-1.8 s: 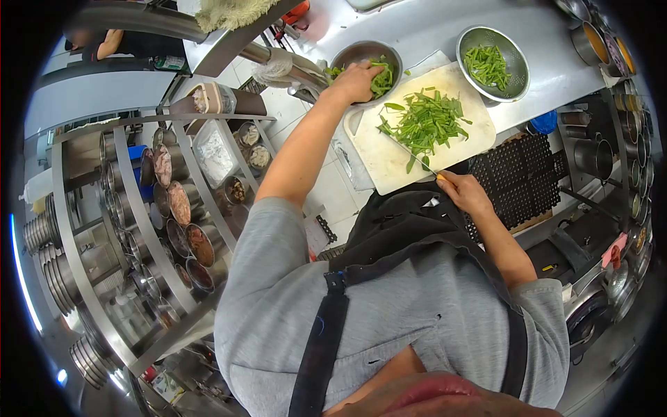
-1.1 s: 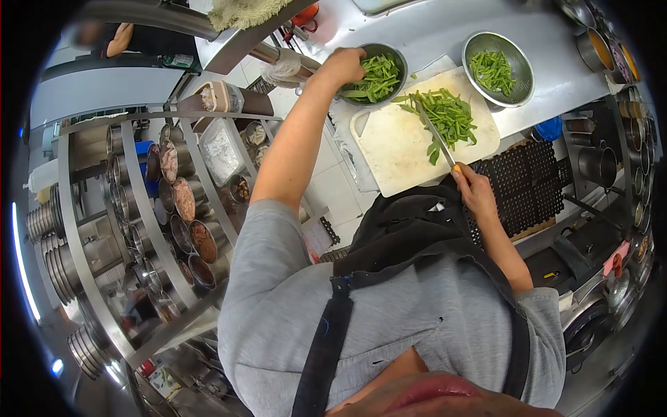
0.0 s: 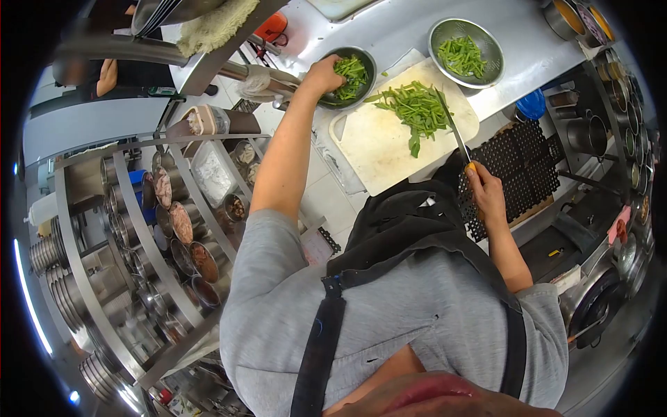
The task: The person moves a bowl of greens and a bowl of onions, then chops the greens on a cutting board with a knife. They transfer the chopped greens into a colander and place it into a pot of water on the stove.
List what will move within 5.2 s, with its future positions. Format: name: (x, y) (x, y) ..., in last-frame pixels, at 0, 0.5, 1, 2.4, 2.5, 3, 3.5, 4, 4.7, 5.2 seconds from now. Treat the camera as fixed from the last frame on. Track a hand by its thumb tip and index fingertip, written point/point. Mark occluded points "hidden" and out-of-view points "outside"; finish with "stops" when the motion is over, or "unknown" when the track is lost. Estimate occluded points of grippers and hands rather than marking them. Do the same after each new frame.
knife with yellow handle: (461, 142) (453, 151) (457, 148) (501, 88) (502, 85) (465, 125) (440, 149) (460, 143) (455, 151) (408, 172)
pile of chopped greens: (417, 108) (420, 113) (414, 112) (465, 57) stops
left hand: (345, 78)/(338, 58) (407, 106)/(403, 92) (442, 120)/(432, 95) (454, 40)/(454, 33) (443, 38)/(445, 34) (414, 111)/(413, 95) (395, 71)/(392, 69) (397, 115)/(394, 104) (400, 135)/(400, 122) (396, 125)/(389, 108)
right hand: (470, 169)/(470, 163) (455, 166)/(462, 153) (456, 173)/(462, 154) (505, 110)/(507, 86) (505, 110)/(507, 85) (475, 151)/(474, 125) (455, 176)/(449, 151) (463, 172)/(465, 150) (457, 172)/(463, 156) (410, 180)/(413, 160)

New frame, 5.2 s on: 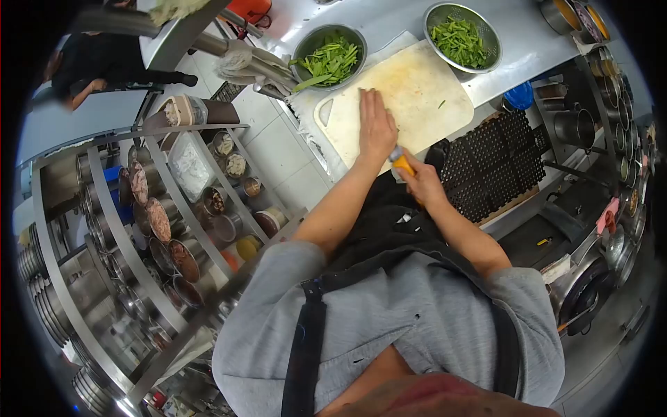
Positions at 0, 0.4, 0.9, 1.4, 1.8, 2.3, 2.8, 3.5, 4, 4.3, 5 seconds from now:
knife with yellow handle: (399, 160) (450, 119) (480, 142) (444, 145) (516, 91) (517, 105) (376, 132) (279, 113) stops
steel mixing bowl: (329, 57) (329, 57) (329, 57) (329, 57) (329, 57) (329, 57) (329, 57) (329, 57) (329, 57) (340, 56) (379, 47)
perforated steel colander: (462, 38) (462, 38) (462, 38) (462, 38) (462, 38) (462, 38) (462, 38) (462, 38) (462, 38) (461, 37) (395, 83)
left hand: (387, 109)/(380, 91) (449, 43)/(450, 29) (407, 76)/(401, 68) (398, 114)/(395, 107) (480, 33)/(479, 22) (450, 38)/(438, 18) (326, 166)/(307, 154) (303, 176)/(293, 165) (319, 83)/(320, 85) (324, 85)/(316, 89) (352, 83)/(346, 87)
right hand: (401, 167)/(404, 147) (447, 136)/(454, 110) (490, 167)/(490, 147) (468, 158)/(454, 136) (527, 113)/(522, 90) (527, 133)/(518, 108) (400, 146)/(382, 128) (296, 126)/(300, 120) (457, 96)/(452, 100) (481, 59)/(478, 62) (428, 79)/(427, 86)

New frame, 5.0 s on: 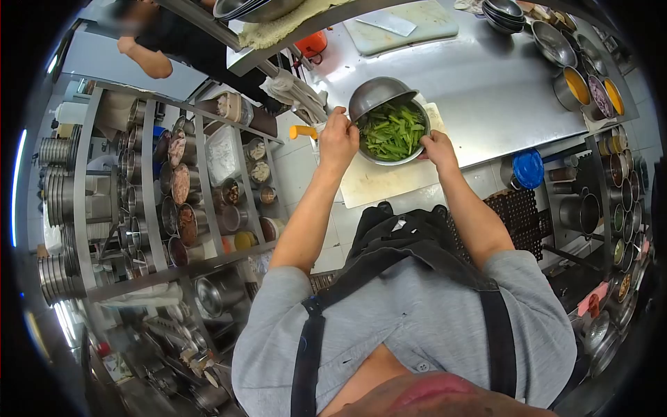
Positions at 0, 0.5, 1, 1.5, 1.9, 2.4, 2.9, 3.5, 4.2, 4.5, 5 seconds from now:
steel mixing bowl: (380, 100) (374, 109) (388, 107) (411, 83) (389, 71) (357, 67) (357, 67) hidden hidden hidden hidden
perforated steel colander: (393, 131) (384, 146) (384, 146) (379, 138) (379, 138) (329, 197) (287, 280) (299, 371) (302, 393) (308, 396) (321, 402)
left hand: (352, 121)/(346, 122) (338, 113)/(331, 112) (362, 109)/(362, 102) (357, 142)/(356, 130) (359, 155)/(355, 156) (308, 220)/(306, 215) (293, 307)/(290, 307) (316, 385)/(318, 388) (311, 401)/(312, 402) (312, 401)/(314, 402) (323, 406)/(325, 407)
right hand: (422, 134)/(421, 140) (413, 108)/(425, 98) (411, 99)/(408, 92) (436, 86)/(432, 73) (404, 73)/(406, 74) (365, 139)/(359, 129) (354, 237)/(350, 234) (286, 327)/(285, 323) (252, 360)/(254, 355) (256, 393)/(258, 391) outside

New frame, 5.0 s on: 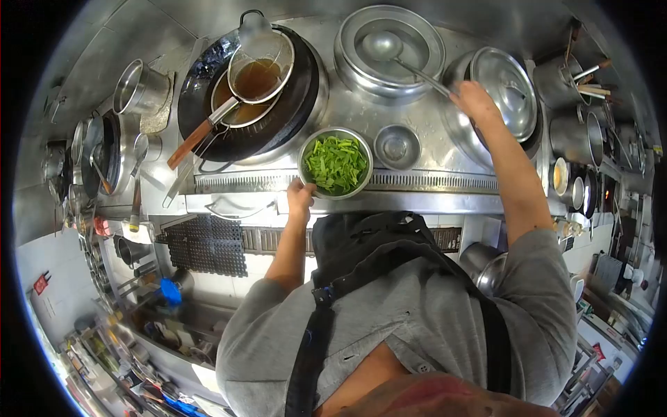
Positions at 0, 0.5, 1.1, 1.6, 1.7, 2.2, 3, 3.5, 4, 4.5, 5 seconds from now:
perforated steel colander: (336, 163) (337, 159) (342, 154) (342, 154) (342, 154) (342, 154) (342, 154) (338, 158) (364, 115) (394, 49) (392, 46)
steel ladle with wooden handle: (420, 73) (411, 82) (487, 123) (473, 153) (461, 157) (446, 155) stops
left hand: (313, 183)/(310, 182) (317, 174)/(314, 178) (320, 160)/(315, 157) (348, 138)/(342, 132) (351, 131)/(345, 124) (355, 67)/(347, 67) (373, 72)/(380, 65) (308, 169)/(299, 165) (327, 124)/(319, 116) (370, 44)/(356, 37) (371, 46)/(354, 38)
right hand: (452, 91)/(453, 84) (433, 109)/(429, 104) (524, 191)/(517, 167) (496, 220)/(498, 199) (489, 215)/(489, 196) (465, 114)/(466, 108) (457, 98)/(457, 96) (450, 140)/(449, 136) (464, 160)/(464, 158) (474, 161)/(473, 159) (469, 153)/(469, 151)

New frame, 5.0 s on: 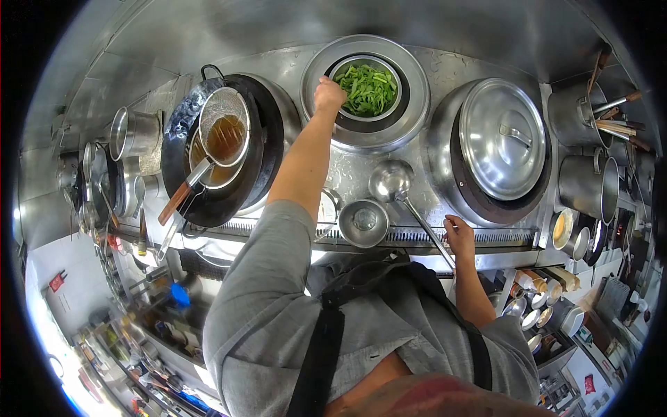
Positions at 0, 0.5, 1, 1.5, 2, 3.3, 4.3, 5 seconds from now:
perforated steel colander: (366, 89) (368, 96) (370, 98) (375, 103) (374, 99) (364, 86) (336, 188) (324, 181)
steel ladle with wooden handle: (420, 219) (420, 219) (420, 219) (420, 219) (420, 219) (420, 219) (420, 217) (402, 129)
left hand: (341, 90)/(323, 81) (333, 98)/(323, 84) (338, 99)/(328, 83) (367, 87)/(366, 82) (318, 90)/(317, 90) (302, 124)/(301, 125) (306, 202)/(306, 200) (300, 201)/(300, 199)
right hand: (445, 220)/(447, 215) (430, 187)/(431, 182) (404, 103)/(408, 106) (406, 105)/(414, 106) (406, 100)/(413, 102) (395, 90)/(396, 90) (441, 255)/(448, 249) (420, 181)/(425, 156)

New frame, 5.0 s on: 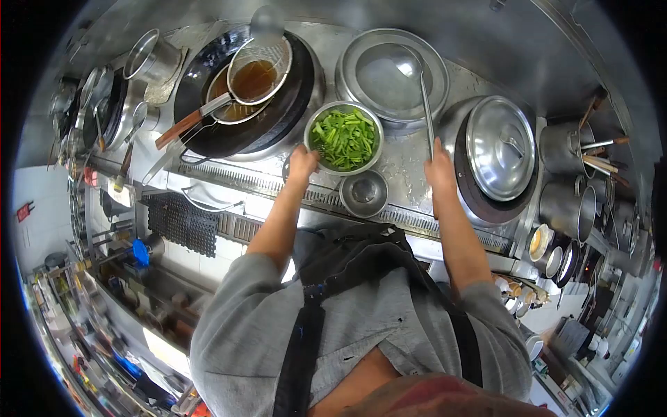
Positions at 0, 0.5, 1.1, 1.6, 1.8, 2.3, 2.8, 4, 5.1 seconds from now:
perforated steel colander: (344, 138) (339, 136) (333, 142) (330, 145) (331, 147) (335, 140) (340, 138) (310, 172) (310, 170)
steel ladle with wooden handle: (426, 108) (404, 129) (400, 175) (403, 171) (426, 131) (410, 120) (413, 154) (407, 176) (407, 178)
left hand: (315, 152)/(314, 151) (307, 151)/(305, 150) (302, 159)/(305, 166) (301, 164)/(300, 161) (303, 165)/(303, 161) (306, 159)/(307, 155) (310, 156)/(308, 154) (288, 193)/(287, 194) (271, 273)/(270, 272)
right hand: (431, 158)/(439, 137) (419, 162)/(413, 161) (428, 225)/(419, 207) (426, 228)/(427, 199) (438, 187)/(442, 160) (416, 139)/(414, 138) (440, 203)/(429, 183) (431, 238)/(429, 214) (381, 202)/(386, 203)

